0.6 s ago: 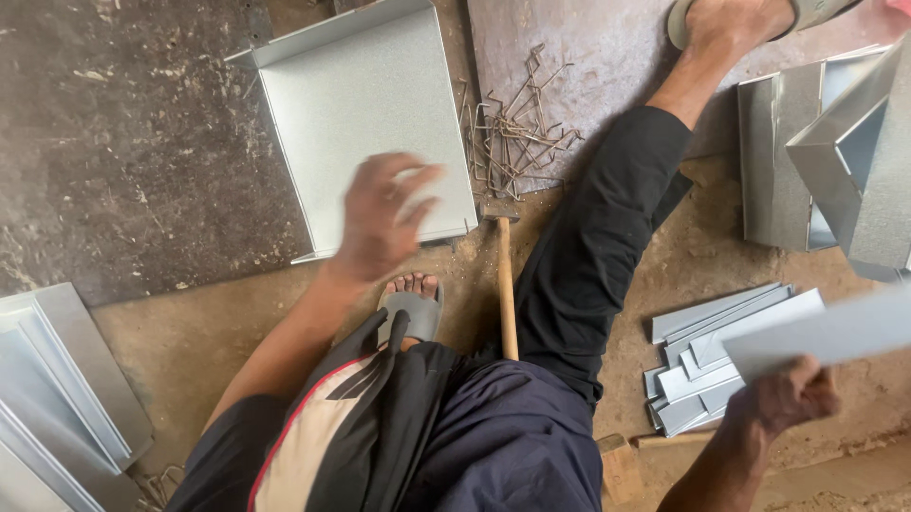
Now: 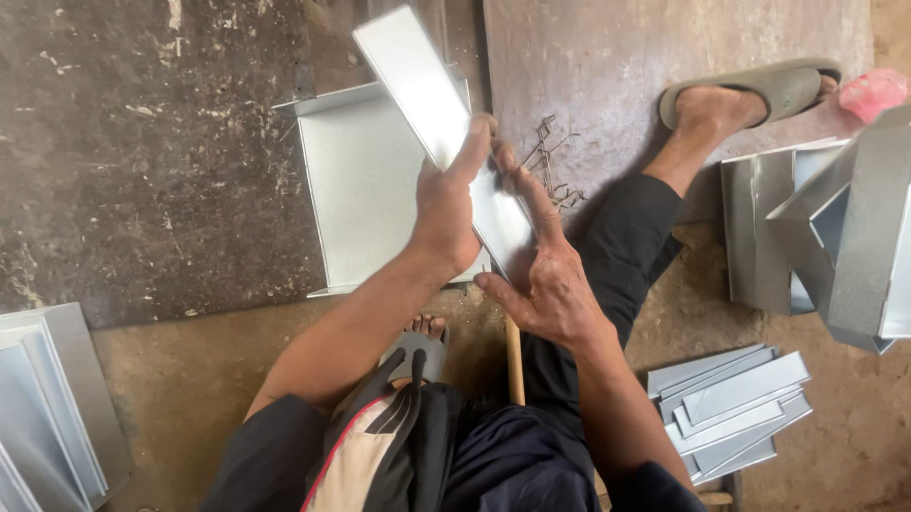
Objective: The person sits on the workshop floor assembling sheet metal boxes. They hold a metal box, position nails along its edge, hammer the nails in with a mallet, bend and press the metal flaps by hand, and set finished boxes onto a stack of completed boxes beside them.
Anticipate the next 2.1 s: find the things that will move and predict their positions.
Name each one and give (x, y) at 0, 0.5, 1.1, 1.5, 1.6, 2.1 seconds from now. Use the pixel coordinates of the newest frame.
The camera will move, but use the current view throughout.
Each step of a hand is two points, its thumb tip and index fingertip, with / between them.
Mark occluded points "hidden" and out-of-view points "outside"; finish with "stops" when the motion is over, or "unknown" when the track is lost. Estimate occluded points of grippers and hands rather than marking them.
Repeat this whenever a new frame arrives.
long sheet metal strip: (447, 139) (501, 112) (524, 162) (494, 184) (493, 184) (488, 180)
left hand: (502, 148)/(511, 155) (435, 72)/(433, 59) (476, 92)/(474, 73) (490, 117)/(474, 82) stops
right hand: (481, 276)/(541, 185) (515, 214)/(527, 209) (513, 248)/(539, 202) (488, 265)/(509, 216) stops

